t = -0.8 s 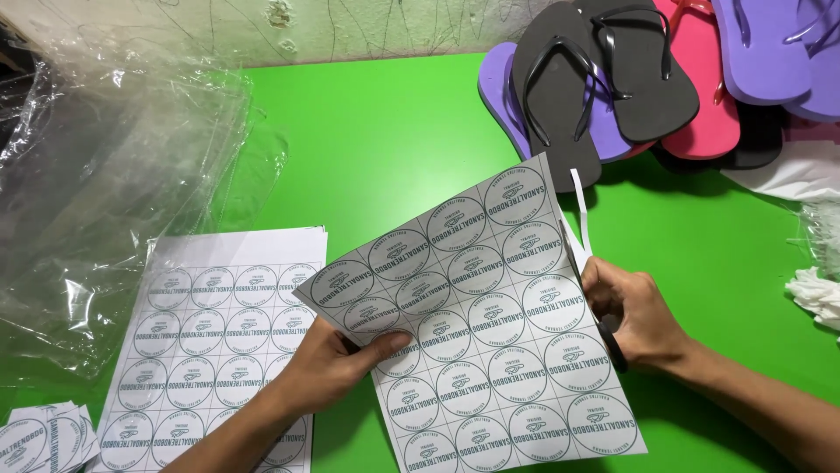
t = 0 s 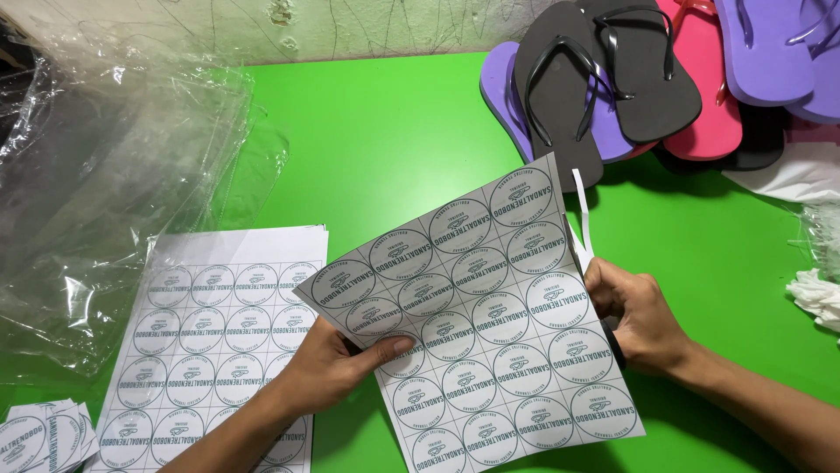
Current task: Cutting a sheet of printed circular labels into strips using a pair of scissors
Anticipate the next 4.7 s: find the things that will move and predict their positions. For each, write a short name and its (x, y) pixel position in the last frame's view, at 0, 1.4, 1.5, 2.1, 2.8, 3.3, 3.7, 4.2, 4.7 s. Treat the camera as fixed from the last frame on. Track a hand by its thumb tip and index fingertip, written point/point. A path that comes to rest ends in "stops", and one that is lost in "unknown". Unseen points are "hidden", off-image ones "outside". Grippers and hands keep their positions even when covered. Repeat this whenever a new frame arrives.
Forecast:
sheet of printed circular labels: (486, 319) (479, 316) (479, 315) (478, 314) (472, 310) (494, 338) stops
left hand: (408, 347)/(418, 320) (407, 346)/(417, 320) (406, 345)/(417, 317) (405, 342)/(414, 317) (389, 317)/(399, 313) (402, 328)/(372, 355) (402, 330)/(390, 347) (401, 329)/(413, 317) (401, 329)/(414, 307)

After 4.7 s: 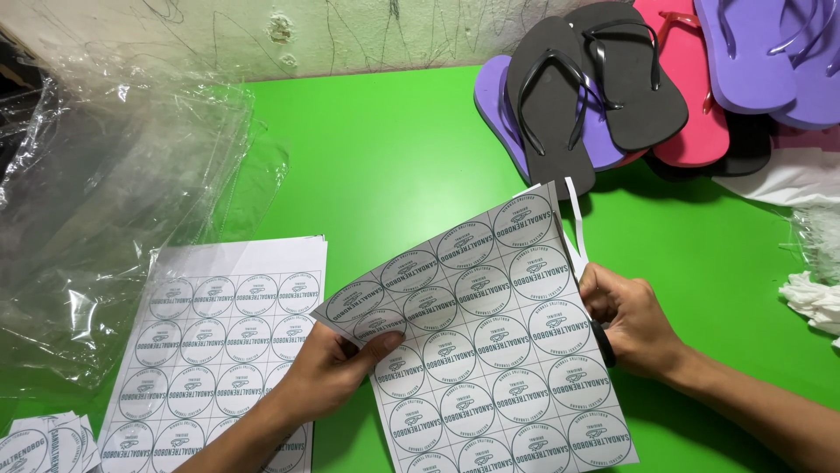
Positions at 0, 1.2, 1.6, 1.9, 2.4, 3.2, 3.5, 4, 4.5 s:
sheet of printed circular labels: (490, 340) (491, 355) (495, 359) (495, 359) (495, 359) (491, 367) stops
left hand: (399, 337)/(411, 315) (404, 346)/(418, 317) (408, 352)/(421, 321) (407, 353)/(420, 320) (407, 352)/(420, 321) (411, 359)/(426, 333) stops

